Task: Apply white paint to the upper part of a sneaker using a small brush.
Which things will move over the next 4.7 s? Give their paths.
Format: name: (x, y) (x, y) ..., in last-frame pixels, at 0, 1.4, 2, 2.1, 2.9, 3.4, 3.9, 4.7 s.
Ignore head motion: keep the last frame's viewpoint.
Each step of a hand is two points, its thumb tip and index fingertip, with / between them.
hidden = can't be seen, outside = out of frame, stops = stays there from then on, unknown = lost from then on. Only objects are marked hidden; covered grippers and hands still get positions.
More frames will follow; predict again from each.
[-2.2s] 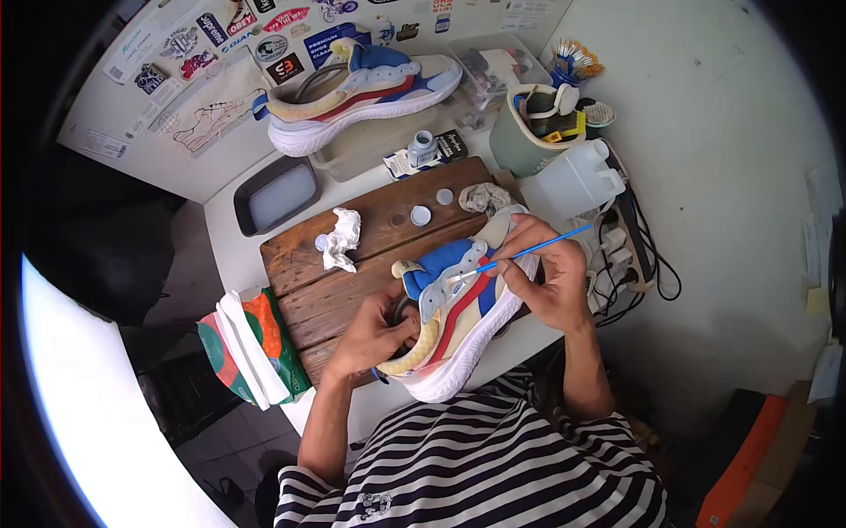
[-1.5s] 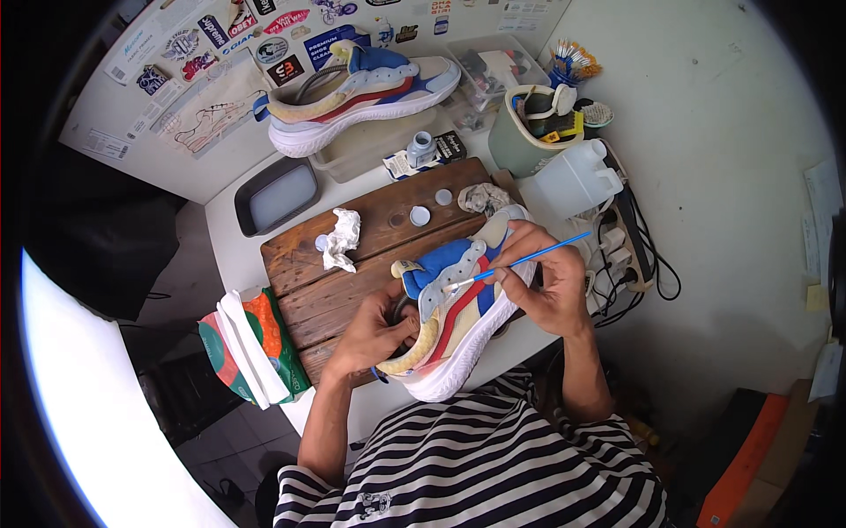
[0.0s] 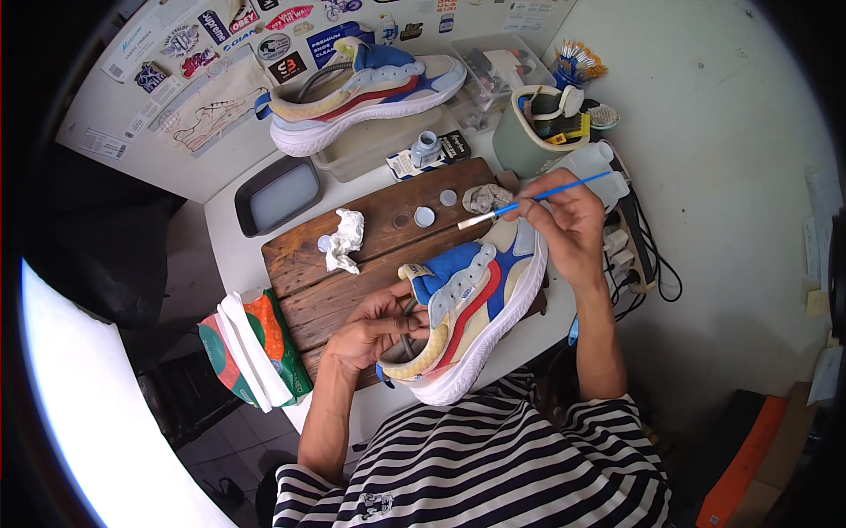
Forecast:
small blue paintbrush: (535, 198) (533, 284) (532, 284) (533, 286) (535, 296) (543, 289) (554, 268) (430, 183)
right hand: (519, 209)/(521, 198) (513, 294)/(520, 284) (507, 298)/(516, 288) (508, 297)/(518, 287) (509, 307)/(518, 298) (514, 301)/(522, 292) (524, 277)/(532, 269) (431, 199)/(434, 190)

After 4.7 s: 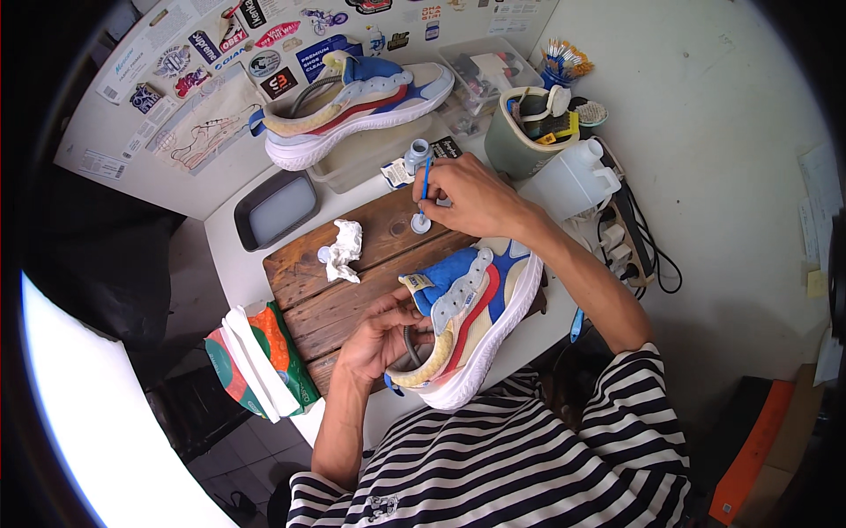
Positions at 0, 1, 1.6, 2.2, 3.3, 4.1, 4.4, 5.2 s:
multicolored sneaker with blue tongue: (468, 314) (465, 313) (465, 314) (465, 312) (461, 339) (462, 332) stops
small blue paintbrush: (424, 189) (530, 255) (527, 254) (533, 259) (440, 182) (534, 286) (540, 291) (542, 290)
left hand: (413, 314)/(427, 290) (411, 318)/(425, 289) (410, 318)/(423, 288) (409, 316)/(426, 286) (387, 349)/(406, 322) (404, 344)/(419, 319) (407, 344)/(421, 313) unknown
right hand: (426, 205)/(429, 196) (517, 272)/(515, 264) (511, 270)/(510, 262) (520, 271)/(520, 263) (434, 202)/(437, 194) (522, 300)/(523, 293) (525, 307)/(528, 298) (519, 310)/(526, 300)

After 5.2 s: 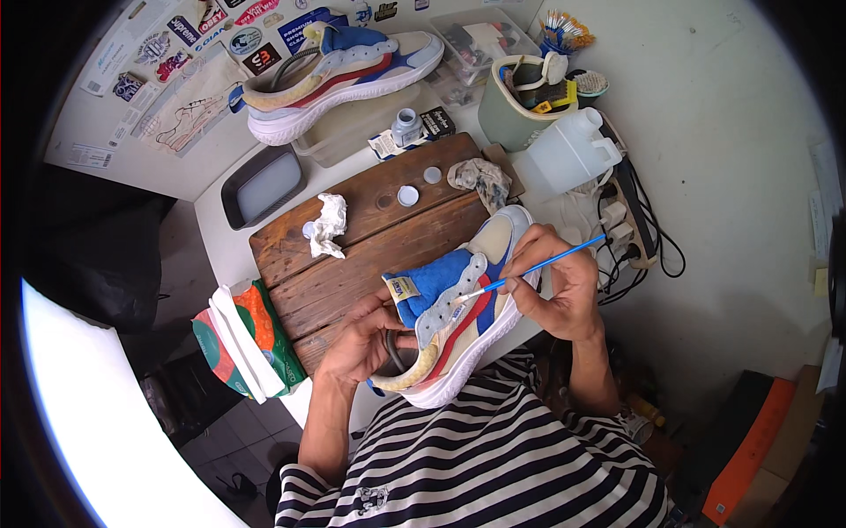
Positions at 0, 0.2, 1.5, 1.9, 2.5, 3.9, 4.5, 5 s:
small blue paintbrush: (533, 268) (524, 275) (525, 280) (474, 166) (447, 155) (521, 254) (527, 262) (525, 214)
right hand: (508, 288)/(515, 278) (500, 293)/(507, 282) (500, 292)/(507, 283) (462, 185)/(465, 175) (436, 177)/(439, 175) (499, 275)/(504, 264) (503, 279)/(510, 269) (502, 232)/(506, 225)

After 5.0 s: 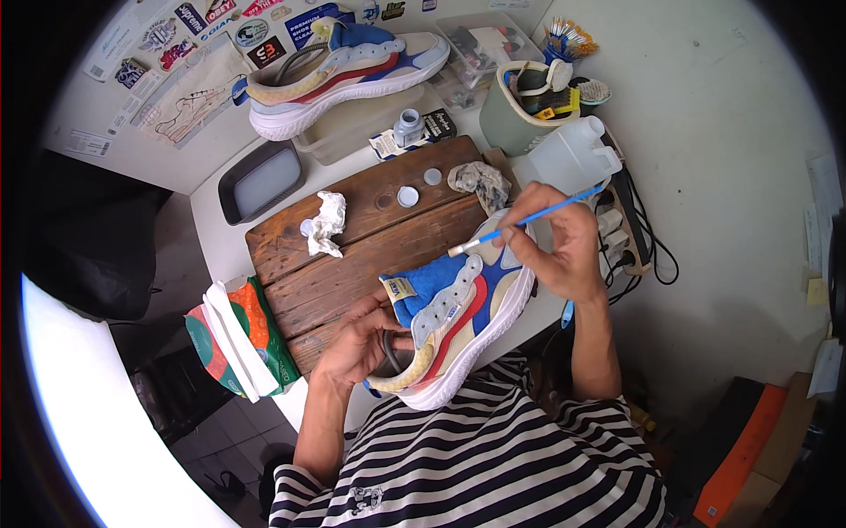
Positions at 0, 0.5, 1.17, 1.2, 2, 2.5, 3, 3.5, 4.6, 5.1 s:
multicolored sneaker with blue tongue: (453, 312) (456, 312) (481, 296) (484, 294) (492, 292) (491, 290) (490, 290) (489, 290) stops
small blue paintbrush: (527, 219) (428, 162) (589, 277) (591, 283) (588, 297) (589, 299) (582, 302) (579, 306) (580, 314) (585, 298)
left hand: (393, 323)/(409, 293) (395, 325)/(411, 292) (403, 328)/(420, 288) (404, 328)/(420, 288) (409, 326)/(422, 285) stops
right hand: (504, 236)/(508, 229) (423, 180)/(426, 175) (572, 287)/(579, 278) (574, 292)/(580, 282) (560, 309)/(572, 299) (559, 307)/(572, 300) (552, 310)/(565, 302) (551, 314)/(563, 304) (546, 320)/(558, 316) (550, 307)/(562, 302)

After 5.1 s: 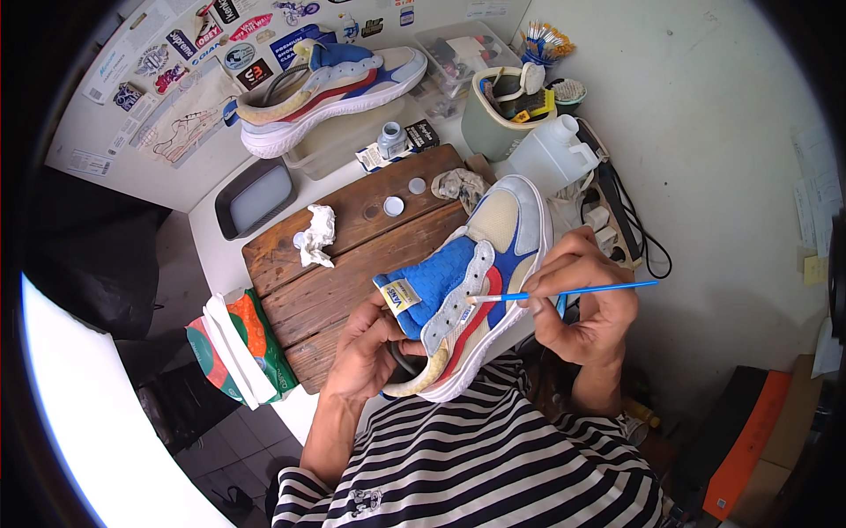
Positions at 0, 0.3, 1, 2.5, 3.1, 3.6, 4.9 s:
multicolored sneaker with blue tongue: (469, 293) (461, 305) (452, 312) (459, 296) (457, 294) (456, 295) (442, 304)
small blue paintbrush: (562, 292) (558, 253) (397, 175) (543, 271) (542, 285) (546, 285) (484, 177)
left hand: (398, 324)/(409, 289) (392, 333)/(404, 294) (389, 333)/(401, 296) (388, 329)/(399, 292) (390, 328)/(401, 291) (390, 329)/(400, 293) (373, 337)/(384, 297)
right hand: (528, 303)/(539, 296) (518, 262)/(528, 253) (398, 192)/(401, 187) (514, 287)/(524, 274) (514, 294)/(525, 285) (516, 295)/(526, 284) (475, 194)/(469, 182)

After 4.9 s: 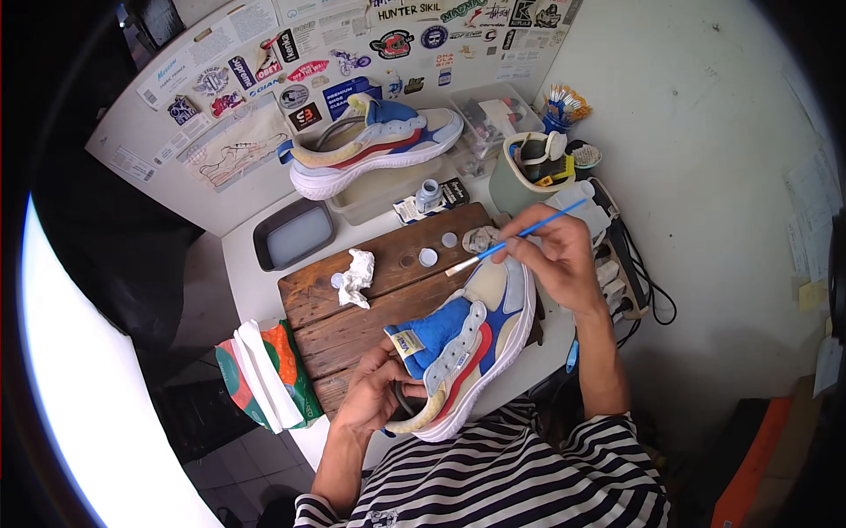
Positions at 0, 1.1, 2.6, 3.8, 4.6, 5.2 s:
small blue paintbrush: (516, 236) (553, 313) (558, 316) (437, 228) (556, 303) (556, 313)
right hand: (507, 251)/(502, 241) (534, 328)/(537, 318) (529, 332)/(537, 323) (437, 240)/(438, 235) (546, 310)/(548, 301) (542, 322)/(544, 313)

